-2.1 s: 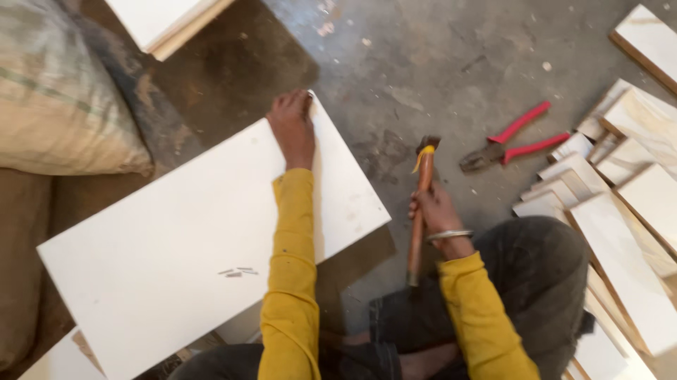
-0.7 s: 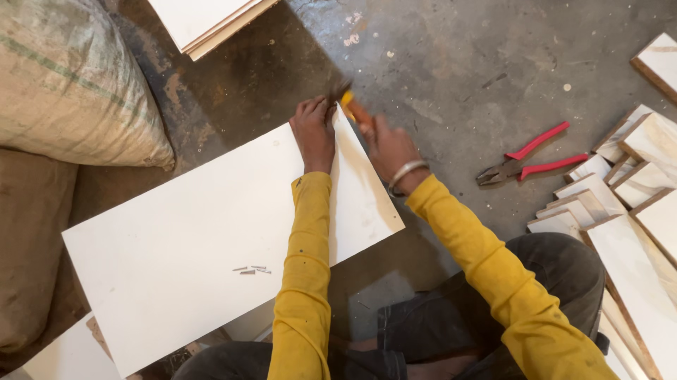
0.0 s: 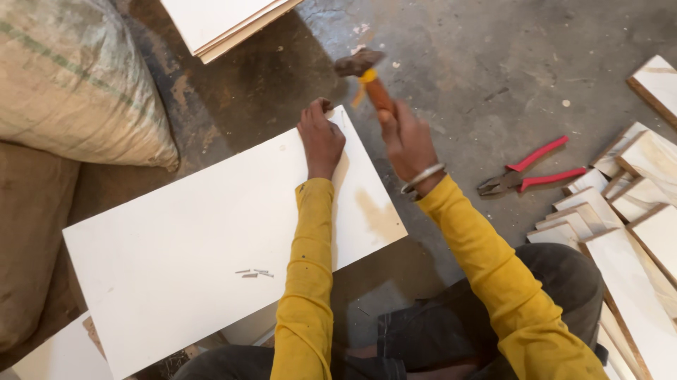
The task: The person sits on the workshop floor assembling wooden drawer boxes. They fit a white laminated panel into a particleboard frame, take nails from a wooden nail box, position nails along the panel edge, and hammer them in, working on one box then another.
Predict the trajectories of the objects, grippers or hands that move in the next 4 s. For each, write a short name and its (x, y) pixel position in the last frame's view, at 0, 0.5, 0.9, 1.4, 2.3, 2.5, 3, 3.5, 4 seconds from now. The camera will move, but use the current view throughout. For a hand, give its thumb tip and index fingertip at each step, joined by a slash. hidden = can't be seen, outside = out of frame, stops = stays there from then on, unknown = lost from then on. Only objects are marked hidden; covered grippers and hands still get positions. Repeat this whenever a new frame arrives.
wooden-handled hammer: (385, 106) (410, 88) (395, 89) (405, 85) (432, 177) (438, 178) stops
large white laminated panel: (230, 245) (230, 244) (229, 245) (232, 243) (237, 222) (238, 219) (240, 213) (240, 193) (236, 197)
left hand: (329, 124)/(329, 104) (325, 127)/(324, 103) (325, 125)/(324, 103) (326, 124)/(325, 102) (371, 237)/(365, 226) (332, 258)/(333, 249) (270, 282)/(263, 277) (224, 253)/(214, 255) (202, 249)/(199, 253)
right hand: (383, 120)/(387, 120) (408, 102)/(399, 101) (389, 111)/(395, 109) (404, 90)/(394, 92) (405, 195)/(412, 169) (375, 203)/(389, 169) (377, 203)/(387, 169) (392, 226)/(394, 196) (314, 131)/(324, 99)

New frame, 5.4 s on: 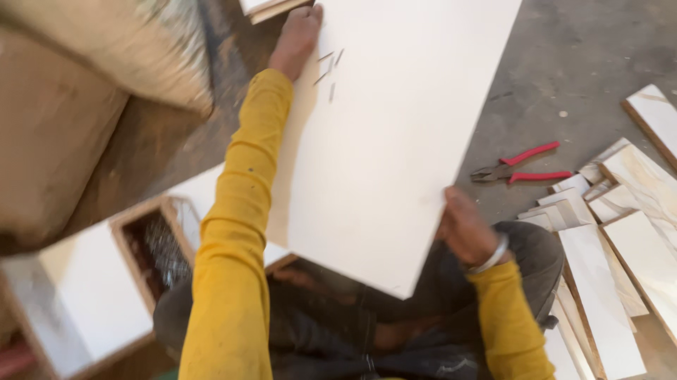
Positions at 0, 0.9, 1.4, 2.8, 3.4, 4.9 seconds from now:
large white laminated panel: (386, 116) (359, 138) (338, 170) (307, 168) (306, 169) (324, 188)
laminated particleboard strip: hidden hidden hidden (514, 157) (458, 153) (437, 144)
left hand: outside/(326, 18) (354, 35)/(343, 49) (341, 95)/(329, 111) (302, 88)/(293, 100) (302, 92)/(289, 108) (335, 114)/(325, 120)
right hand: (446, 189)/(419, 186) (319, 220)/(316, 238) (305, 255)/(297, 273) (513, 166)/(547, 168) (456, 159)/(476, 152) (446, 158)/(441, 149)

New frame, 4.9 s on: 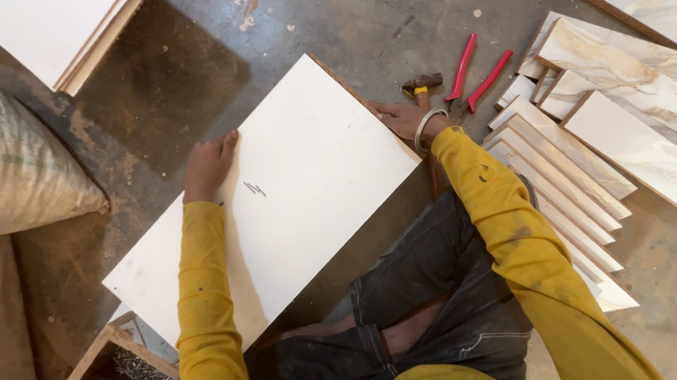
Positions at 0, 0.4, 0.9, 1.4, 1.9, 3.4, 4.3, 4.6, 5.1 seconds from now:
large white laminated panel: (270, 211) (269, 209) (261, 206) (262, 188) (247, 181) (232, 191) (240, 189) (239, 191) (234, 185)
laminated particleboard strip: (362, 103) (361, 100) (358, 94) (356, 85) (358, 88) (373, 122) (376, 125) (382, 136) (379, 136)
left hand: (235, 131)/(231, 139) (238, 128)/(233, 136) (327, 231)/(335, 229) (282, 236)/(281, 226) (284, 215)/(288, 202) (277, 218)/(283, 208) (359, 181)/(344, 170) (354, 189)/(342, 178) (353, 191)/(341, 179)
right hand: (377, 116)/(369, 104) (378, 105)/(371, 98) (369, 161)/(385, 103) (367, 153)/(382, 93) (360, 159)/(381, 99) (386, 168)/(397, 164) (380, 189)/(391, 174) (392, 200)/(402, 179) (387, 201)/(397, 184)

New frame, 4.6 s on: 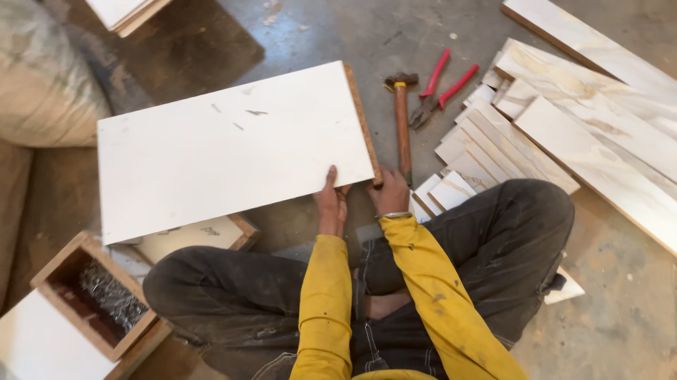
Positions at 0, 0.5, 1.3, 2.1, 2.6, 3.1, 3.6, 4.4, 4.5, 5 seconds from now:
large white laminated panel: (233, 150) (230, 142) (230, 136) (230, 138) (228, 149) stops
laminated particleboard strip: (363, 122) (361, 123) (367, 174) (371, 182) stops
left hand: (333, 166)/(326, 159) (331, 166)/(324, 159) (332, 162)/(327, 155) (332, 165)/(336, 159) (336, 166)/(339, 160) stops

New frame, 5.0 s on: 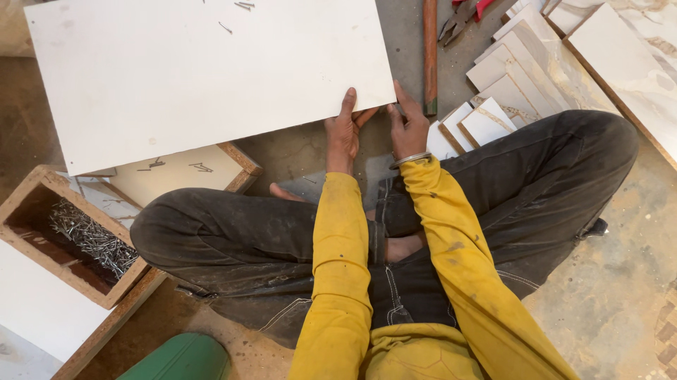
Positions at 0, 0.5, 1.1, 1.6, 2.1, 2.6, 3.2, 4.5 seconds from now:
large white laminated panel: (212, 56) (211, 57) (215, 43) (191, 86) (212, 46) (222, 41) stops
left hand: (352, 89)/(352, 83) (354, 88)/(356, 84) (361, 85)/(359, 77) (363, 86)/(372, 82) (355, 56)/(373, 52) (226, 1)/(227, 0) (386, 84)/(386, 75) (388, 85)/(388, 80)
right hand: (389, 102)/(396, 75) (393, 97)/(397, 81) (394, 101)/(399, 89) unknown

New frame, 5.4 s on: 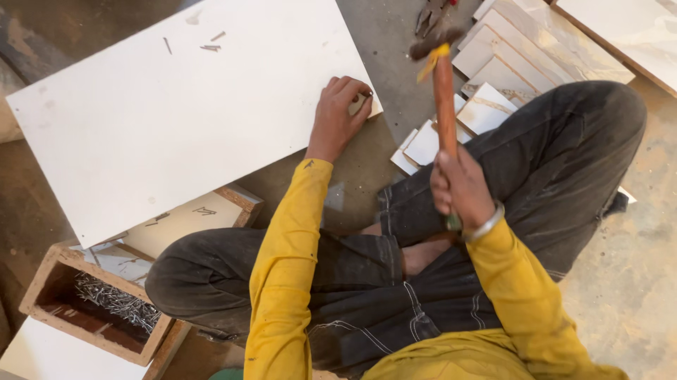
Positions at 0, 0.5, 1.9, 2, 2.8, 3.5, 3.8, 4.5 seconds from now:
wooden-handled hammer: (446, 121) (415, 150) (420, 141) (419, 140) (401, 125) stops
left hand: (370, 99)/(366, 95) (367, 103)/(366, 92) (368, 101)/(366, 94) (368, 100)/(366, 93) (367, 117)/(366, 74) (352, 122)/(371, 83) (348, 126)/(375, 84) (347, 121)/(376, 82)
right hand: (440, 154)/(440, 164) (425, 189)/(423, 200) (431, 184)/(427, 177) (430, 182)/(428, 177) (377, 119)/(379, 99) (381, 113)/(385, 102) (381, 114)/(381, 97) (374, 117)/(381, 100)

